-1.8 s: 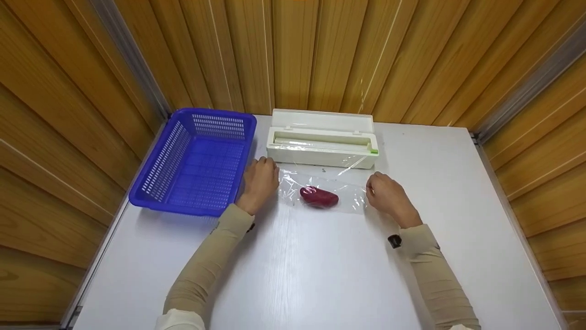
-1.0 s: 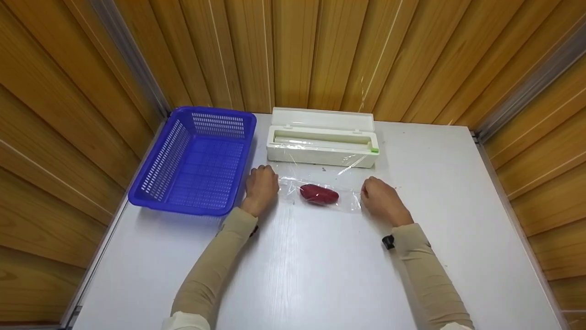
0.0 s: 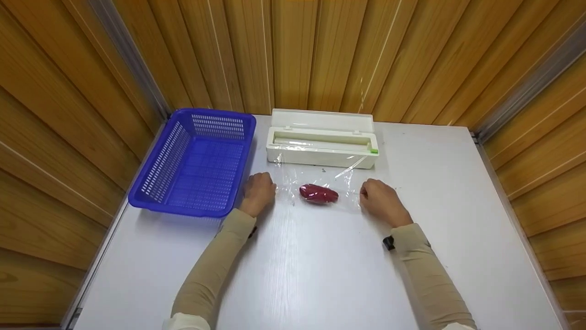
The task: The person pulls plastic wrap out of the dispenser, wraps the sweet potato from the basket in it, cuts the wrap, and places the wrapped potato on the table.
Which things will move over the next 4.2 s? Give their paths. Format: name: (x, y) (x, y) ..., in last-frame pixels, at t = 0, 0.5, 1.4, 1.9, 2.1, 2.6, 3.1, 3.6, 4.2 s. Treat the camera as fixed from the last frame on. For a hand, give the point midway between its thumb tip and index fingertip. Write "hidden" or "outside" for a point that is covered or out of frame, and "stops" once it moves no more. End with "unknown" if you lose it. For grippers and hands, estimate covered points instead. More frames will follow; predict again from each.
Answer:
left hand: (277, 188) (277, 187) (286, 177) (296, 170) (301, 167) (311, 160) (320, 157) (331, 158) (349, 158)
right hand: (369, 198) (369, 196) (372, 172) (376, 158) (377, 154) stops

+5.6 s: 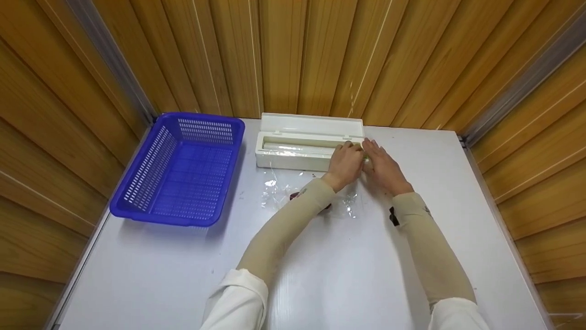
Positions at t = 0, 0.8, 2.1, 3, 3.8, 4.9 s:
left hand: (367, 161) (363, 163) (353, 159) (351, 159) (342, 157) (329, 157)

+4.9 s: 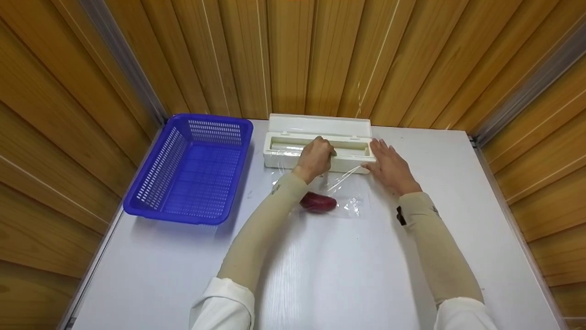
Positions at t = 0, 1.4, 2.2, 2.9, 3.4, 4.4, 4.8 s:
left hand: (337, 157) (319, 156) (300, 155) (302, 154) (302, 154) (295, 154) (294, 154)

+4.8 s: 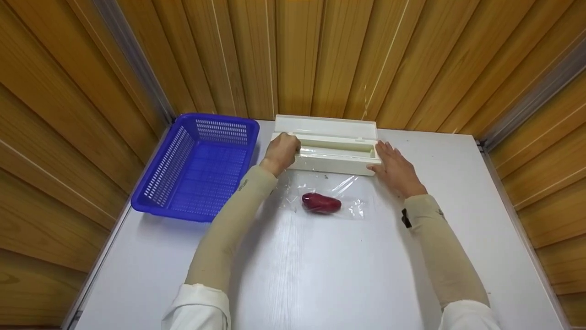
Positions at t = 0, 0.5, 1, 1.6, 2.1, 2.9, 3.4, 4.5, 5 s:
left hand: (299, 155) (286, 154) (282, 152) (276, 151) (277, 148) (281, 152) (289, 154) stops
right hand: (378, 157) (378, 157) (378, 157) (378, 157) (378, 158) (373, 161) (368, 162) (369, 166) (372, 169)

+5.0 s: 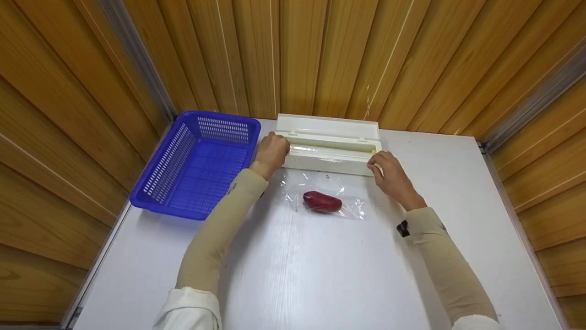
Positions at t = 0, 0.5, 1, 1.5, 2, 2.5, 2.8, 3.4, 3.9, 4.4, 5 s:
clear plastic wrap sheet: (325, 186) (325, 187) (325, 188) (326, 188) (326, 189) (326, 192) (325, 194) (324, 199) (324, 201) stops
left hand: (289, 154) (288, 152) (286, 154) (286, 157) (287, 161) (290, 166) (289, 171) (289, 175) (287, 184) (286, 193) (286, 203)
right hand: (374, 169) (374, 170) (373, 171) (374, 173) (376, 178) (379, 184) (380, 189) (383, 199) (381, 210) (379, 217) (377, 223)

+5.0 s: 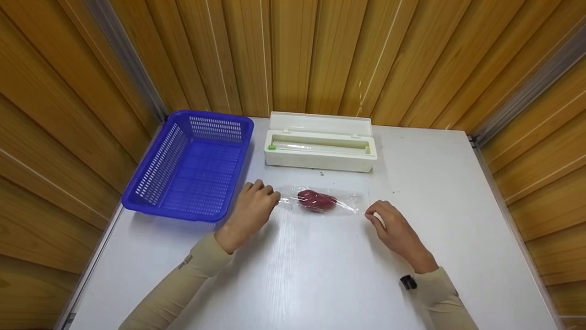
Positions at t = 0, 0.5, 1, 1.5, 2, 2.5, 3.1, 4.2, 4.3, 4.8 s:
left hand: (281, 202) (279, 210) (279, 211) (277, 206) (277, 204) (276, 205) (283, 203) (308, 198) stops
right hand: (372, 219) (368, 223) (366, 222) (362, 219) (363, 216) (362, 216) (358, 208) (343, 202) (342, 202) (337, 201)

